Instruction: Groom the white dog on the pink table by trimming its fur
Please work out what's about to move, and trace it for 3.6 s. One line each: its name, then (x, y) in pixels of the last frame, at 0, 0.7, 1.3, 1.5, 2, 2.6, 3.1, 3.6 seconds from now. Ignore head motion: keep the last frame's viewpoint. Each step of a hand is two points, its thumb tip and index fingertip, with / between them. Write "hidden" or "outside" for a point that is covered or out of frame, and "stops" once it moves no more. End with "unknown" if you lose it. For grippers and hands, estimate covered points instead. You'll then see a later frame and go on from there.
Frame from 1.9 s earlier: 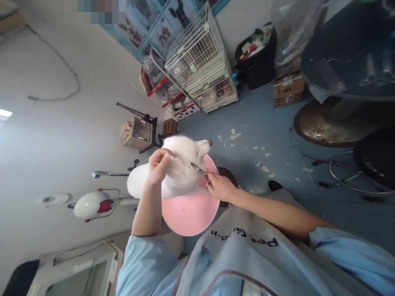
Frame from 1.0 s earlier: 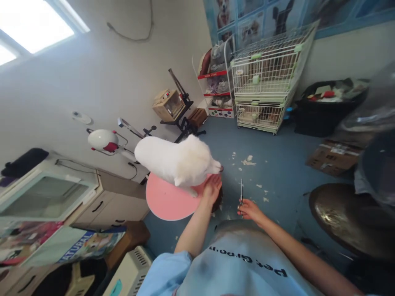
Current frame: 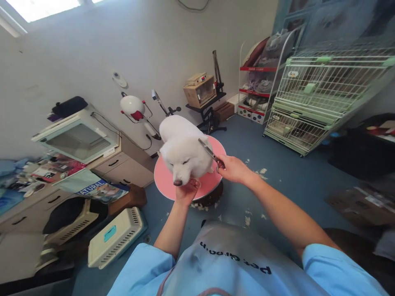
silver grooming scissors: (211, 153) (206, 153) (212, 160) (210, 169) (209, 169) (205, 175) (210, 172) (215, 167)
left hand: (182, 171)/(186, 173) (174, 177)/(174, 181) (174, 178)/(175, 179) (173, 177)/(175, 176) (176, 175)/(179, 172) (186, 170)/(186, 176) (194, 167)/(193, 175) (194, 166)/(194, 173)
right hand: (218, 168)/(216, 164) (218, 170)/(217, 167) (215, 176)/(214, 172) (211, 184)/(209, 178) (208, 185)/(207, 179) (206, 185)/(208, 175) (209, 183)/(212, 173) (212, 179)/(215, 171)

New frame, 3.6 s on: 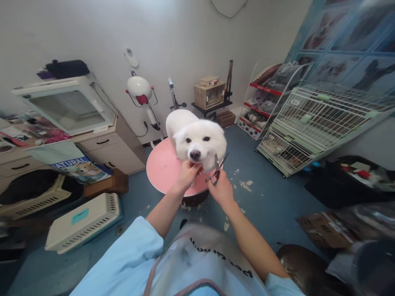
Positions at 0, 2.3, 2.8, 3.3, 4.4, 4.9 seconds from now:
silver grooming scissors: (218, 168) outside stops
white dog: (195, 137) (187, 144) stops
cream wet wipe packet: hidden hidden hidden (370, 283) (262, 255) (263, 252)

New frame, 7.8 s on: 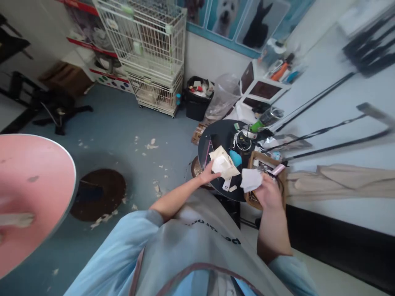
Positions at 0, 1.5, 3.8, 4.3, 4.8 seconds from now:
silver grooming scissors: hidden hidden (219, 161) (182, 171) (112, 192)
white dog: (14, 220) outside outside outside outside
cream wet wipe packet: (224, 164) hidden (231, 156) hidden hidden
white wet wipe: (251, 179) (95, 197) hidden hidden hidden
left hand: (223, 175)/(219, 162) outside unknown
right hand: (258, 180)/(258, 179) (91, 192)/(97, 190) (223, 159)/(225, 159) unknown

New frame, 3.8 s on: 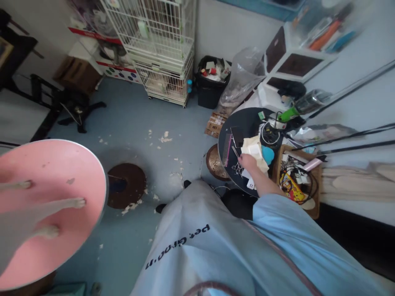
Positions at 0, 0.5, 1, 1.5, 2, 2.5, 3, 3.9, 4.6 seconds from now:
silver grooming scissors: (237, 155) (196, 174) (126, 207) outside outside outside (3, 285) outside outside
white dog: (22, 226) outside outside outside outside outside outside outside outside

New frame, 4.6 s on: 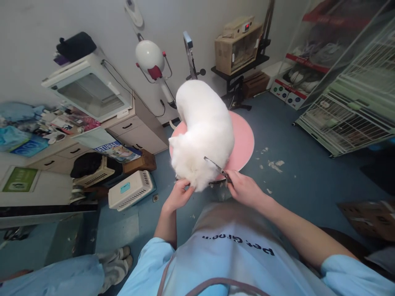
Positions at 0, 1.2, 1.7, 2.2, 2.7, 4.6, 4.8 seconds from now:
silver grooming scissors: (220, 169) (220, 167) (215, 179) (215, 182) (215, 177) (220, 151) (219, 153)
white dog: (204, 132) (205, 132) (205, 132) (205, 133) (206, 134) (202, 131) (190, 129)
left hand: (195, 184)/(193, 191) (194, 185)/(191, 191) (194, 185)/(192, 188) (188, 181)/(188, 182) (192, 185)/(188, 187) (208, 193)/(209, 196) (180, 164)/(183, 168)
right hand: (229, 183)/(223, 175) (233, 180)/(227, 173) (223, 192)/(220, 182) (218, 191)/(217, 183) (220, 190)/(218, 181) (238, 161)/(234, 158) (233, 164)/(230, 159)

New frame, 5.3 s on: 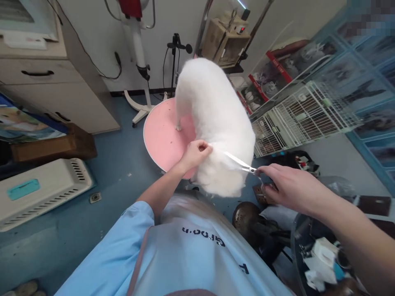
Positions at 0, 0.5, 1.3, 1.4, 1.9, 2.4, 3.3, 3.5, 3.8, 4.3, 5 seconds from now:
silver grooming scissors: (247, 168) (239, 168) (224, 156) (218, 158) (216, 148) (216, 149) (216, 149) (216, 145) (215, 145) (212, 148) (220, 164)
white dog: (217, 125) (211, 122) (203, 116) (202, 116) (200, 116) (201, 117) (197, 117) (197, 117) (197, 117) (197, 117) (201, 117)
left hand: (210, 148)/(206, 152) (198, 154)/(196, 156) (185, 172)/(184, 175) (185, 173)/(184, 176) (186, 173)/(185, 176) (186, 171)/(186, 173) (188, 171)/(187, 175) (188, 172)/(187, 175) (189, 173)/(187, 175) (191, 175)/(190, 177) (183, 168)/(182, 170)
right hand: (266, 184)/(259, 175) (257, 179)/(251, 172) (237, 166)/(232, 160) (233, 163)/(229, 159) (228, 158)/(229, 154) unknown

